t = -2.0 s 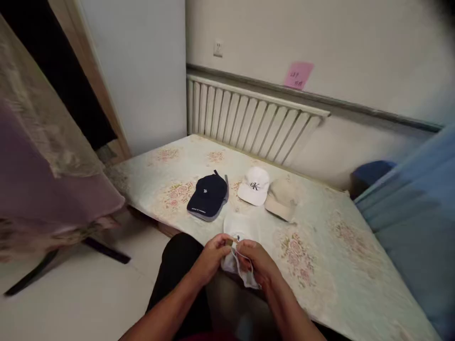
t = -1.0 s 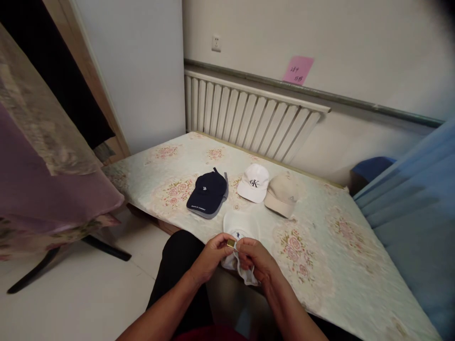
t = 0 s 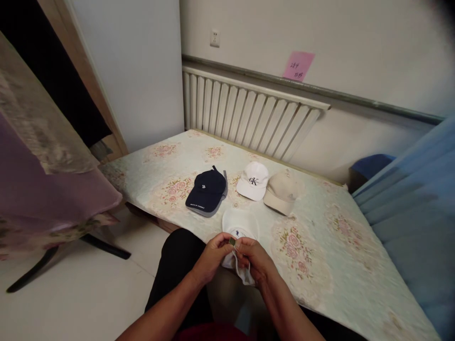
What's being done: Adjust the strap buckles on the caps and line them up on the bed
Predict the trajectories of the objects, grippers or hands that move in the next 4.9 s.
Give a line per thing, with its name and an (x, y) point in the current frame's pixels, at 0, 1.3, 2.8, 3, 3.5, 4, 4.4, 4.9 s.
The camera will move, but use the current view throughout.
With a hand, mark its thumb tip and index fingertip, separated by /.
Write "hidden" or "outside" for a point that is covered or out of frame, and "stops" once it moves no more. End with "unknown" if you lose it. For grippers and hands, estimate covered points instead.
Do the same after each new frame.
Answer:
left hand: (235, 246)/(237, 242) (234, 246)/(234, 240) (230, 236)/(226, 243) (229, 235)/(226, 241) (234, 252)/(231, 237) (236, 257)/(236, 248) stops
right hand: (235, 244)/(240, 251) (241, 252)/(242, 248) (238, 246)/(238, 247) (241, 259)/(239, 250) (247, 258)/(245, 252) (240, 255)/(240, 256) stops

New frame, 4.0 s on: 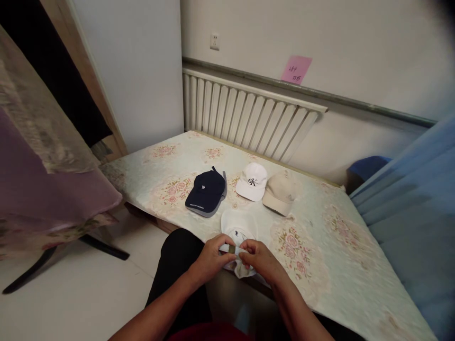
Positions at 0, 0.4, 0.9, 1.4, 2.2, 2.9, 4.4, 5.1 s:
left hand: (235, 256)/(235, 247) (234, 257)/(234, 250) (232, 254)/(234, 249) (230, 254)/(232, 252) (232, 248)/(231, 253) (233, 246)/(230, 250) (234, 237)/(230, 239) (234, 238)/(229, 240)
right hand: (239, 254)/(239, 255) (237, 252)/(238, 256) (237, 251)/(237, 255) (239, 257)/(239, 256) (243, 250)/(244, 256) (249, 258)/(245, 250) (257, 261)/(252, 253) (252, 249)/(252, 249)

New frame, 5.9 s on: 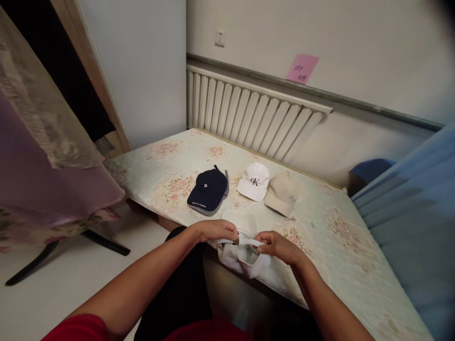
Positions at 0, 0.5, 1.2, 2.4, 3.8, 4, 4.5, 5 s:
left hand: (240, 240)/(237, 242) (245, 233)/(239, 240) (237, 249)/(239, 244) (238, 253)/(240, 249) (226, 233)/(234, 241) (232, 244)/(237, 240) (233, 241)/(236, 241) (229, 251)/(241, 245)
right hand: (256, 251)/(255, 249) (259, 250)/(259, 249) (257, 257)/(255, 251) (243, 253)/(241, 248) (249, 253)/(246, 252) (251, 253)/(250, 250) stops

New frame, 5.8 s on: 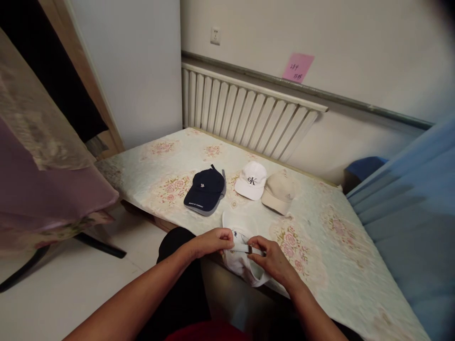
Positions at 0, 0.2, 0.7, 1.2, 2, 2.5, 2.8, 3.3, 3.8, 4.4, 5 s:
white baseball cap with brass buckle: (243, 250) (243, 251) (242, 251) (243, 252) (243, 253) (243, 250) (244, 251) (244, 251) (245, 250) (256, 247) (251, 246)
left hand: (236, 246)/(232, 246) (235, 247)/(232, 247) (233, 248)/(230, 247) (231, 249)/(229, 248) (230, 250)/(229, 248) (230, 249)/(229, 248) (229, 249)/(228, 248) (229, 248)/(228, 248) (227, 245)/(224, 245) (246, 245)/(241, 245) (247, 256)/(253, 241)
right hand: (252, 256)/(250, 250) (248, 262)/(244, 248) (244, 258)/(244, 252) (242, 255)/(244, 251) (243, 256)/(245, 251) (242, 255)/(244, 248) (242, 255)/(244, 248) (242, 253)/(243, 247) (262, 265)/(258, 257) (278, 248)/(271, 241) (256, 247)/(254, 248)

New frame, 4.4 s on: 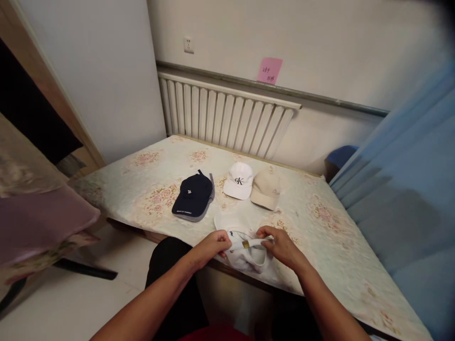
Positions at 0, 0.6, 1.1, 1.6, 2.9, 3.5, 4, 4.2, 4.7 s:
white baseball cap with brass buckle: (243, 245) (237, 245) (240, 249) (246, 249) (279, 221) (263, 214) (274, 227) (268, 228) (260, 231)
left hand: (233, 245)/(228, 246) (234, 255)/(239, 240) (237, 254)/(238, 246) (240, 259)/(241, 259) (269, 190)/(269, 182) (257, 209)/(256, 204) (243, 227)/(244, 229) (248, 228)/(251, 227) (243, 237)/(244, 237)
right hand: (264, 243)/(257, 238) (243, 246)/(241, 247) (248, 245)/(247, 244) (254, 284)/(253, 284) (241, 256)/(239, 237) (274, 217)/(269, 212) (281, 214)/(278, 221) (272, 220)/(269, 228) (257, 224)/(255, 231)

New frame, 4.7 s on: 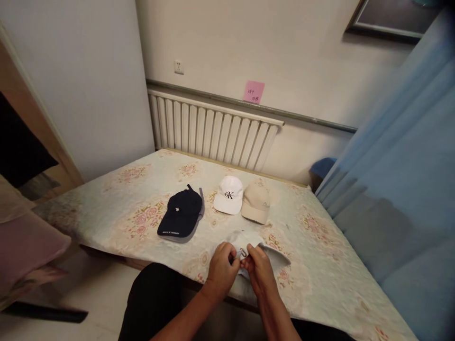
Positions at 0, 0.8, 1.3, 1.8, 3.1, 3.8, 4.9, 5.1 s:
white baseball cap with brass buckle: (252, 251) (251, 255) (250, 258) (249, 260) (244, 260) stops
left hand: (235, 259)/(236, 260) (231, 252)/(228, 259) (231, 260)/(228, 266) (230, 267)/(226, 270) (225, 265)/(222, 270) (226, 271)/(225, 272) (212, 268)/(212, 264) (217, 274)/(212, 258)
right hand: (249, 244)/(248, 251) (239, 254)/(238, 251) (240, 255)/(238, 252) (237, 258)/(235, 257) (235, 259)/(233, 255) (230, 267)/(230, 256) (235, 251)/(237, 251) (239, 246)/(242, 247)

